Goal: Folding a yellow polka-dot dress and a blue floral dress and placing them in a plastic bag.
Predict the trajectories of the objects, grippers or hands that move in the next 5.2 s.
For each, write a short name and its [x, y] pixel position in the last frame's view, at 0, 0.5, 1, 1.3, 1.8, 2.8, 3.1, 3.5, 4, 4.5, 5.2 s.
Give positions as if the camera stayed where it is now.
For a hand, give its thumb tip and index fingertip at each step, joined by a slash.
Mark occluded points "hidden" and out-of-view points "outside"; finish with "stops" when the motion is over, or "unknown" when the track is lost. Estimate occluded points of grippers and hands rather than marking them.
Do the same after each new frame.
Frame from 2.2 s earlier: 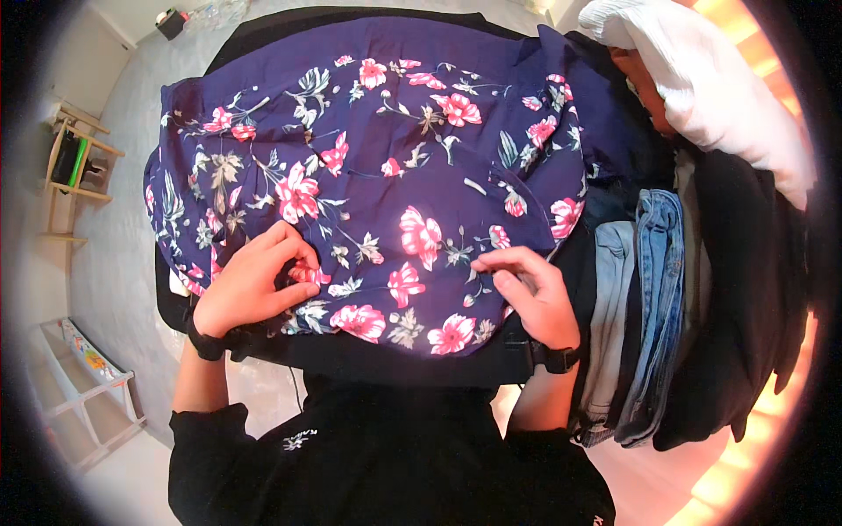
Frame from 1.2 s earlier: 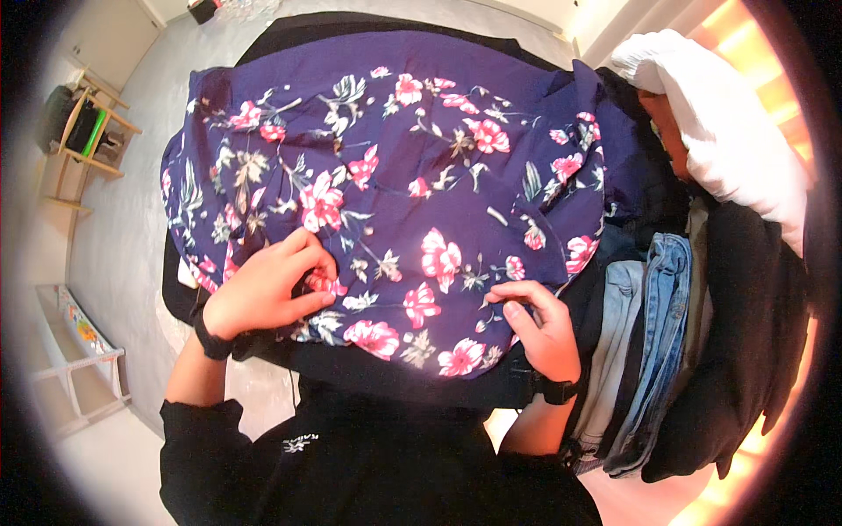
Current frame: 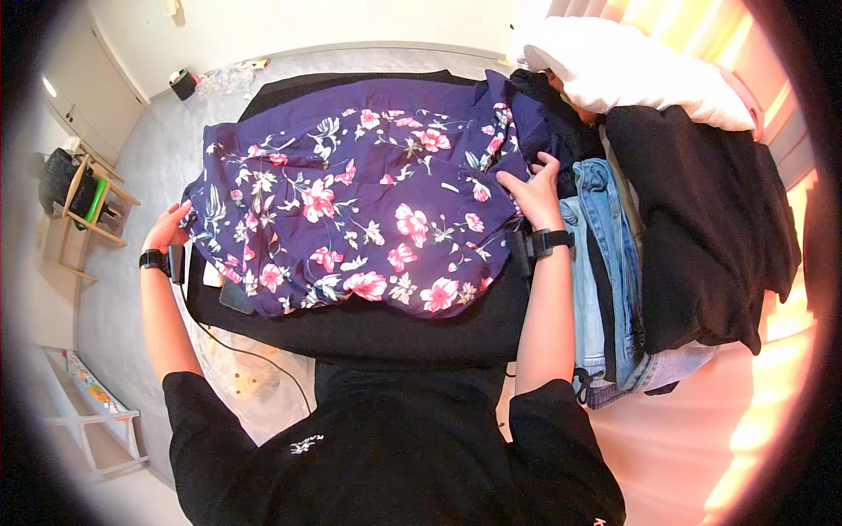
blue floral dress: [366, 197] [370, 196] [397, 198] [406, 193] [378, 194] [370, 197] [358, 203] [391, 194] [392, 196] [378, 192] [367, 193]
left hand: [187, 202]/[187, 204] [226, 76]/[238, 58] [346, 159]/[359, 135] [373, 200]/[371, 139] [210, 110]/[220, 119] [165, 149]/[171, 159] [136, 146]/[139, 150] [313, 78]/[313, 80] [295, 169]/[308, 151] [329, 218]/[341, 206] [327, 222]/[336, 203]
right hand: [500, 175]/[540, 155] [498, 174]/[525, 157] [498, 171]/[519, 158] [496, 170]/[519, 157] [497, 170]/[518, 157] [518, 164]/[561, 154] [517, 164]/[554, 152] [516, 165]/[550, 151] [522, 156]/[550, 157] [521, 106]/[519, 110] [459, 159]/[470, 135]

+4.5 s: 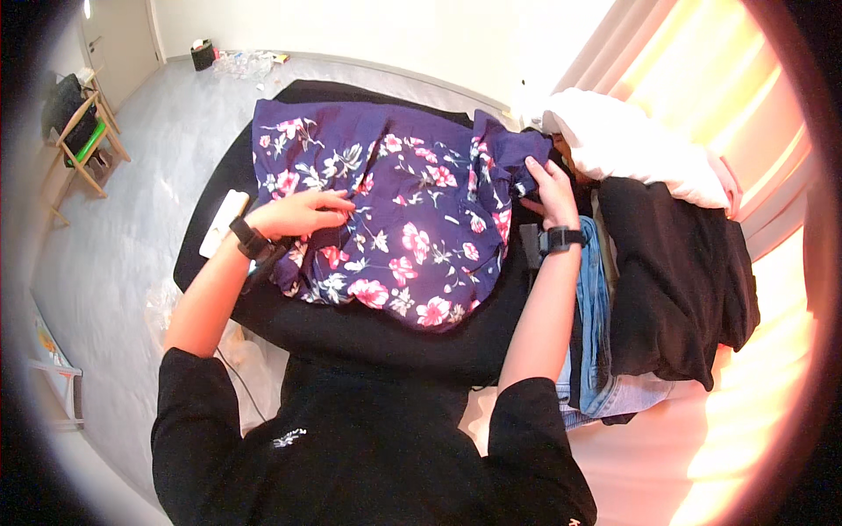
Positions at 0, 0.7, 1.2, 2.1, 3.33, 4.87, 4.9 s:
blue floral dress: [388, 208] [376, 207] [379, 200] [370, 191] [376, 216] [397, 172] [396, 172]
left hand: [342, 220]/[352, 212] [340, 223]/[349, 208] [441, 255]/[450, 201] [419, 230]/[424, 215] [332, 301]/[366, 283] [323, 131]/[327, 108] [330, 149]/[336, 128]
right hand: [530, 160]/[526, 163] [464, 195]/[476, 175] [451, 200]/[442, 185] [442, 151]/[434, 148] [457, 226]/[455, 195] [481, 157]/[492, 137] [474, 169]/[484, 145]

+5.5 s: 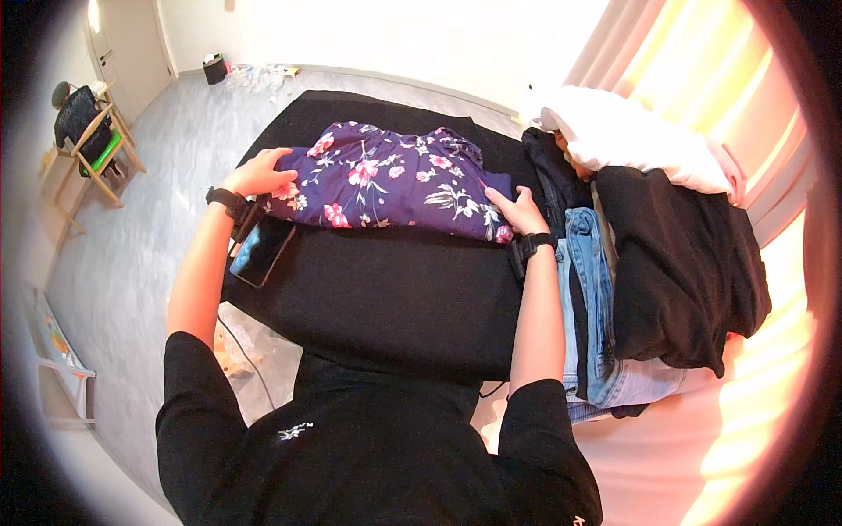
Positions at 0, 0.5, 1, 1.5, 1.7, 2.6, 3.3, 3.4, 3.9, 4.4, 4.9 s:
blue floral dress: [388, 181] [380, 174] [295, 164] [304, 172] [314, 170] [202, 368] [226, 365] [225, 365] [189, 408] [234, 381] [182, 354]
large clear plastic bag: [237, 355] [237, 355] [237, 355] [237, 355] [237, 355] [207, 350] [227, 356] [221, 355] [182, 347] [209, 345] [191, 337]
left hand: [294, 174]/[291, 149] [373, 237]/[382, 206] [343, 228]/[345, 217] [319, 241]/[316, 184] [306, 219]/[298, 158] [228, 383]/[228, 387] [268, 422]/[248, 413] [242, 408]/[220, 402] [183, 409]/[159, 396] [174, 373]/[169, 374] [170, 377]/[164, 372]
right hand: [488, 192]/[523, 190] [486, 157]/[484, 137] [347, 199]/[341, 175] [347, 172]/[362, 161] [337, 140]/[332, 127] [228, 345]/[217, 323] [252, 349]/[234, 316] [249, 345]/[235, 312] [216, 365]/[212, 367] [245, 355]/[240, 350] [185, 325]/[178, 318]

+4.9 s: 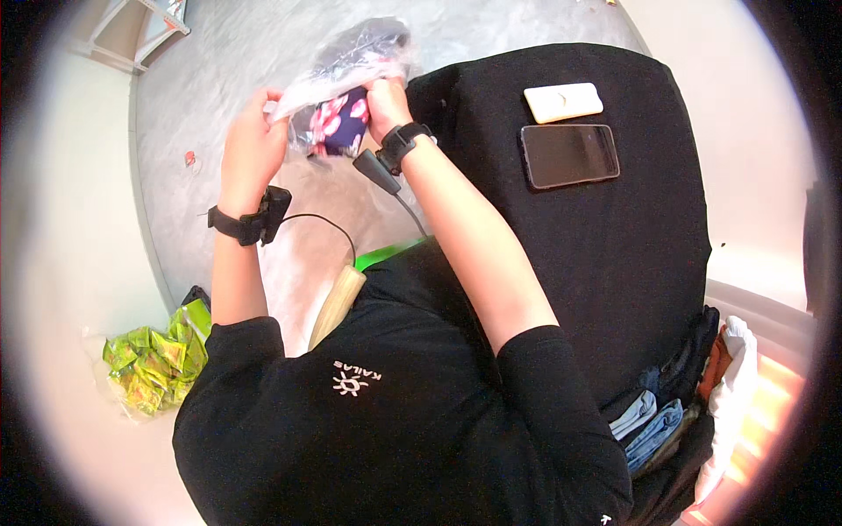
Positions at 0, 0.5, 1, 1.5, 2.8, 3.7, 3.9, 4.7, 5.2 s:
blue floral dress: [342, 116] [369, 179] [366, 133] [345, 103] [371, 167] stops
large clear plastic bag: [345, 89] [354, 120] [356, 115] [353, 99] [380, 59] [386, 57] [384, 64] [352, 125] [381, 137]
left hand: [284, 114]/[280, 102] [280, 111]/[273, 97] [280, 131]/[274, 114] [264, 89]/[257, 66] outside [372, 107]/[367, 98] [372, 176]/[369, 150] [388, 288]/[399, 265] [312, 98]/[291, 85]
right hand: [357, 77]/[356, 62] [407, 150]/[413, 148] [413, 113]/[429, 103] [387, 84]/[393, 80] outside [598, 23]/[589, 23] [588, 21]/[581, 14] [403, 209]/[407, 208] [425, 204]/[428, 202]

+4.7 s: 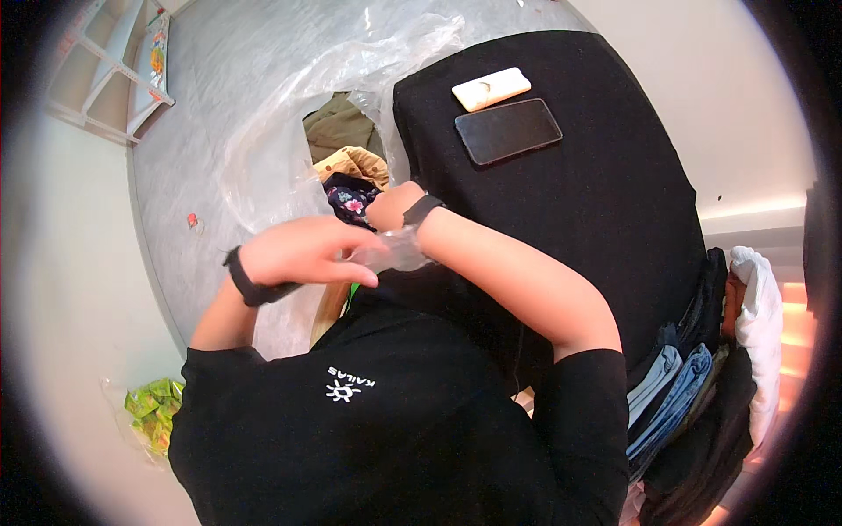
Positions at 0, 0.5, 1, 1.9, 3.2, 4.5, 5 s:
large clear plastic bag: [322, 155] [352, 163] [334, 142] [363, 100] [341, 126] [337, 130] [329, 123]
left hand: [365, 276]/[373, 257] [289, 142]/[271, 135] [323, 69]/[314, 68] [399, 74]/[394, 71] [382, 63]/[392, 66] [302, 184]/[332, 158] [285, 159]/[290, 158]
right hand: [378, 219]/[384, 220] [397, 211]/[401, 211] [403, 215]/[401, 215] [378, 209]/[377, 211] [374, 191]/[371, 189] [375, 178]/[371, 173] [375, 173]/[370, 169]

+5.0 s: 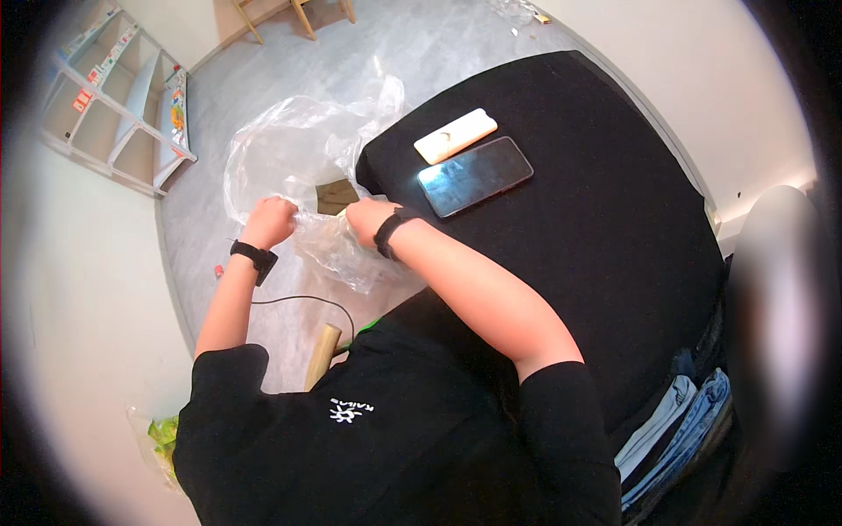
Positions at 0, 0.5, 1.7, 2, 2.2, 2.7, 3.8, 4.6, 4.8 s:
large clear plastic bag: [318, 187] [315, 157] [337, 215] [334, 218] [341, 209] [341, 209] [349, 230] [345, 212] [345, 212]
left hand: [286, 220]/[291, 219] [255, 184]/[258, 184] [340, 272]/[348, 259] [329, 187]/[330, 187] [341, 135]/[349, 132] [427, 197]/[440, 197] [338, 186]/[334, 183] [334, 250]/[333, 258] [386, 321]/[392, 324]
right hand: [363, 230]/[360, 226] [331, 160]/[339, 161] [362, 169]/[372, 167] [359, 171]/[365, 163] [435, 199]/[461, 207] [489, 270]/[491, 260] [521, 243]/[510, 247] [526, 237]/[513, 241] [526, 236]/[515, 240]

